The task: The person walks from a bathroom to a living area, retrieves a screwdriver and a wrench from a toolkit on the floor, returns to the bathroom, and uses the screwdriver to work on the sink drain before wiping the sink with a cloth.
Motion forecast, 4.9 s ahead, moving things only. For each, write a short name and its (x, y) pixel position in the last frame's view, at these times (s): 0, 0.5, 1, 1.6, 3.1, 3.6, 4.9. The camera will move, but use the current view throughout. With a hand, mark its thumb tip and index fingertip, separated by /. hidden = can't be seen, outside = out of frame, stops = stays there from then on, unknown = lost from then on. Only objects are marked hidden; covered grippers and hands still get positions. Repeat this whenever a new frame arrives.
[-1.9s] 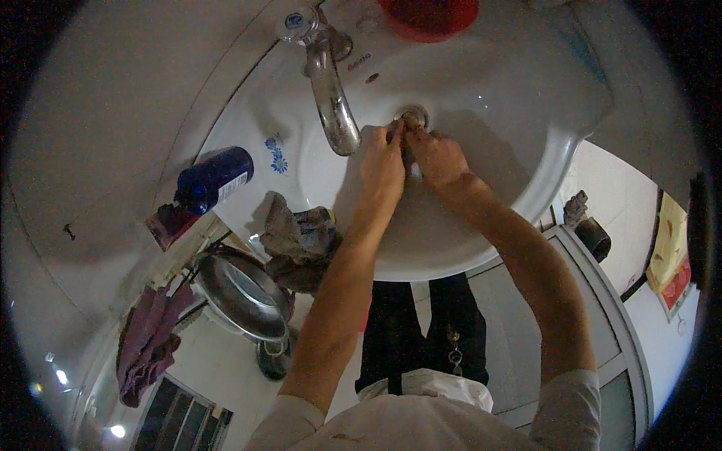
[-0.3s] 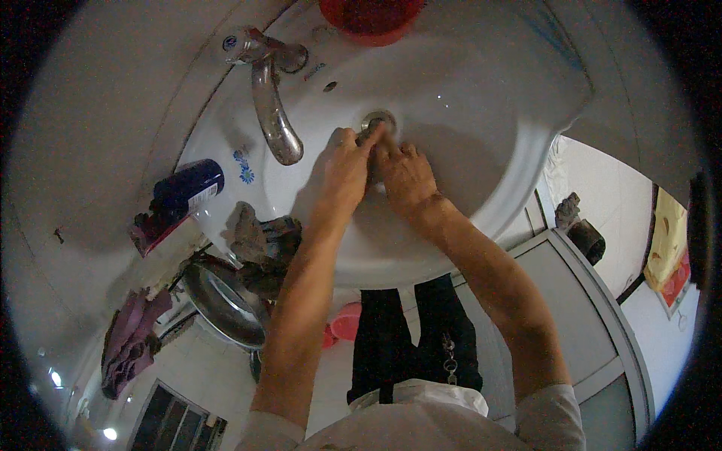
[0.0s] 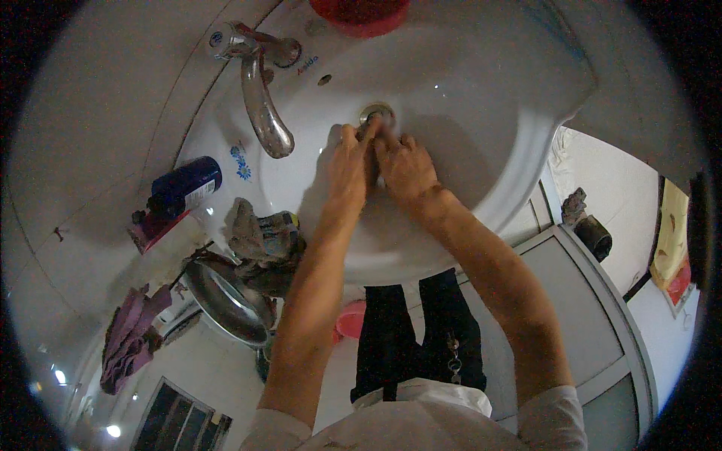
left hand: (365, 148)/(374, 123) (366, 136)/(357, 132) (368, 146)/(367, 124) (350, 212)/(329, 175) (683, 190)/(684, 184) unknown
right hand: (386, 164)/(382, 140) (385, 149)/(383, 131) (388, 155)/(379, 129) (375, 190)/(367, 179) (673, 265)/(671, 260) unknown

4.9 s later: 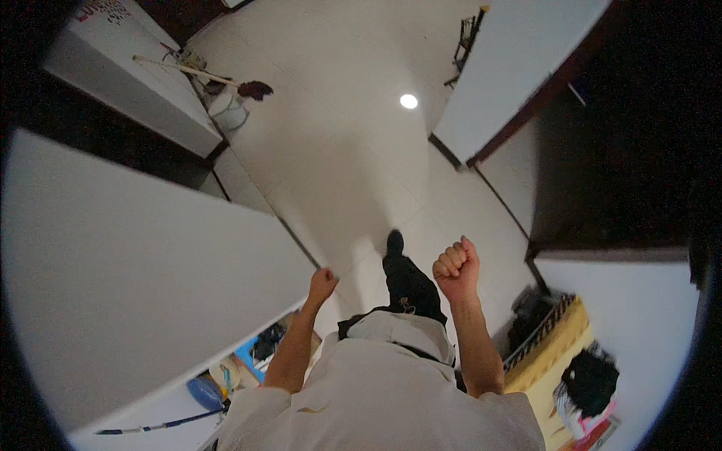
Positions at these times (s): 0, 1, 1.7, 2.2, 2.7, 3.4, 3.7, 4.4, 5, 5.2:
black power adapter with cord: hidden hidden hidden (526, 37) (526, 37) (526, 37) (527, 37) (502, 26) (491, 38) (493, 35)
left hand: (345, 277)/(338, 279) (320, 39)/(316, 39) (366, 10)/(363, 10) outside outside (516, 12)/(516, 11) stops
right hand: (470, 235)/(473, 261) outside outside outside (513, 2)/(511, 2) (520, 38)/(530, 44) (520, 38)/(529, 44) (495, 29)/(503, 31) (483, 39)/(487, 42) (487, 37)/(490, 39)

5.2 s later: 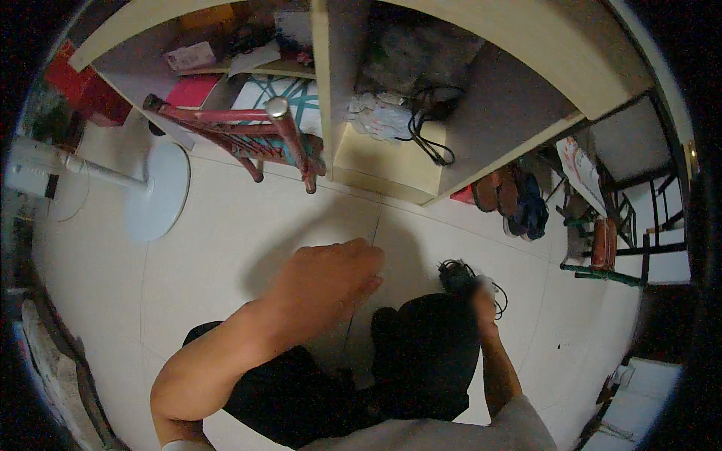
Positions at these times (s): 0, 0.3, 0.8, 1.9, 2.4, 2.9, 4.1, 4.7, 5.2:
clear plastic bag with small parts: hidden hidden hidden hidden hidden (394, 104) (350, 199) (306, 218) (301, 226)
loose black cable: (429, 133) (429, 133) (429, 133) (429, 133) (429, 133) (429, 133) (415, 173) (368, 284) (368, 284)
left hand: (376, 283)/(360, 276) (378, 283)/(380, 263) (352, 275)/(355, 260) (368, 264)/(356, 252) (364, 257)/(353, 244) (361, 257)/(353, 244) (371, 280)/(362, 262) (321, 279)/(318, 267) (341, 285)/(332, 263)
right hand: (468, 293)/(479, 281) (428, 205)/(440, 184) (445, 175)/(452, 158) (428, 83)/(450, 87) (409, 100)/(431, 93) (388, 82)/(383, 63) (350, 231)/(357, 199) (343, 281)/(345, 263) (339, 277)/(340, 262)

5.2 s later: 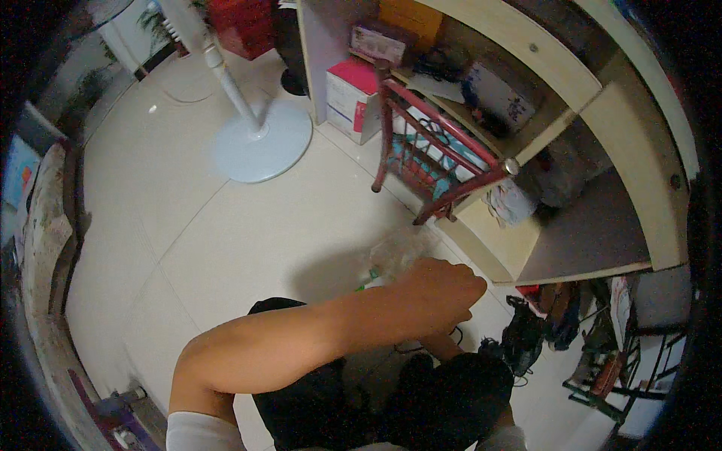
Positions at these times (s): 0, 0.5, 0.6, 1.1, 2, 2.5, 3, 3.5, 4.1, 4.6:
clear plastic bag with small parts: (395, 250) (409, 236) (407, 239) (399, 251) stops
white packet with blue and green print: (372, 276) (376, 296) (377, 300) (380, 193) (371, 30) (399, 36) stops
white plastic bag with red and blue print: (567, 171) (567, 171) (567, 171) (567, 171) (567, 171) (567, 171) (549, 152) (557, 165) (479, 314) (478, 307)
left hand: (459, 318)/(459, 298) (444, 308)/(440, 283) (412, 262)/(409, 244) (355, 217)/(355, 196) (365, 22)/(368, 31) (350, 73)/(354, 70) (324, 229)/(328, 232) (336, 271)/(344, 273) (361, 281)/(369, 281) (349, 287)/(357, 288)
right hand: (412, 311)/(417, 299) (397, 302)/(400, 292) (402, 287)/(404, 276) (424, 198)/(430, 175) (491, 151)/(475, 156) (496, 149)/(491, 156) (538, 167)/(545, 165) (566, 179)/(576, 171) (493, 320)/(509, 295) (490, 180)/(505, 181)

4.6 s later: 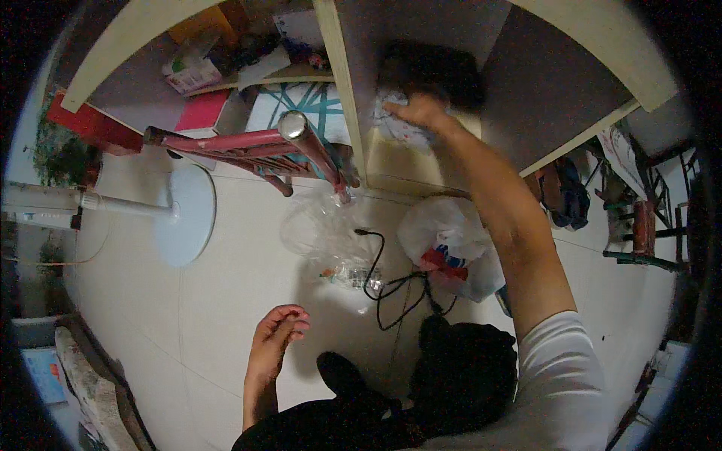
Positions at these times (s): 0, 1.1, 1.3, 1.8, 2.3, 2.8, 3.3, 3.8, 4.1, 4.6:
small crumpled patterned bag: (404, 118) (410, 152) stops
black plastic tool case: (431, 70) (428, 72) (435, 79) (448, 127) (511, 369) (493, 380) (495, 370) stops
left hand: (292, 316)/(301, 312) (283, 314)/(291, 310) (277, 316)/(286, 312) (302, 322)/(309, 310) (470, 357)/(486, 341) (464, 376)/(466, 364) (482, 383)/(484, 373) (488, 375)/(484, 363) stops
right hand: (385, 109)/(407, 97) (444, 67)/(438, 65) (451, 69)/(445, 67) (484, 133)/(479, 130) (553, 370)/(543, 360) (512, 387)/(505, 386) (504, 369)/(496, 369) (474, 385)/(468, 383) (476, 387)/(471, 383) (512, 356)/(504, 355)

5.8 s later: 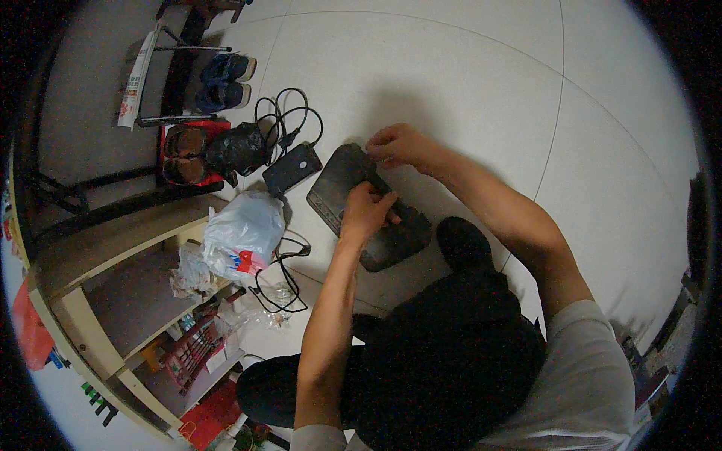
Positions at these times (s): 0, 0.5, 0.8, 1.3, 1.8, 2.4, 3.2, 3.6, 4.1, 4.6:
black plastic tool case: (369, 207) (377, 200) (371, 202) (353, 214) (345, 215) (348, 213) (346, 213) (344, 214) (346, 215) (362, 199)
left hand: (395, 194)/(386, 198) (412, 180)/(400, 186) (396, 182)/(388, 190) (317, 249)/(323, 246) (320, 251)/(324, 249) (325, 248)/(329, 246) (326, 246)/(329, 245) (327, 244)/(330, 244) (330, 243)/(333, 242) (397, 187)/(387, 192)
right hand: (368, 151)/(370, 151) (378, 146)/(383, 143) (376, 129)/(380, 133) (353, 188)/(358, 175) (351, 153)/(361, 150) (366, 163)/(374, 160) (375, 200)/(374, 190) (359, 202)/(367, 189) (364, 202)/(376, 183) (382, 99)/(402, 110)

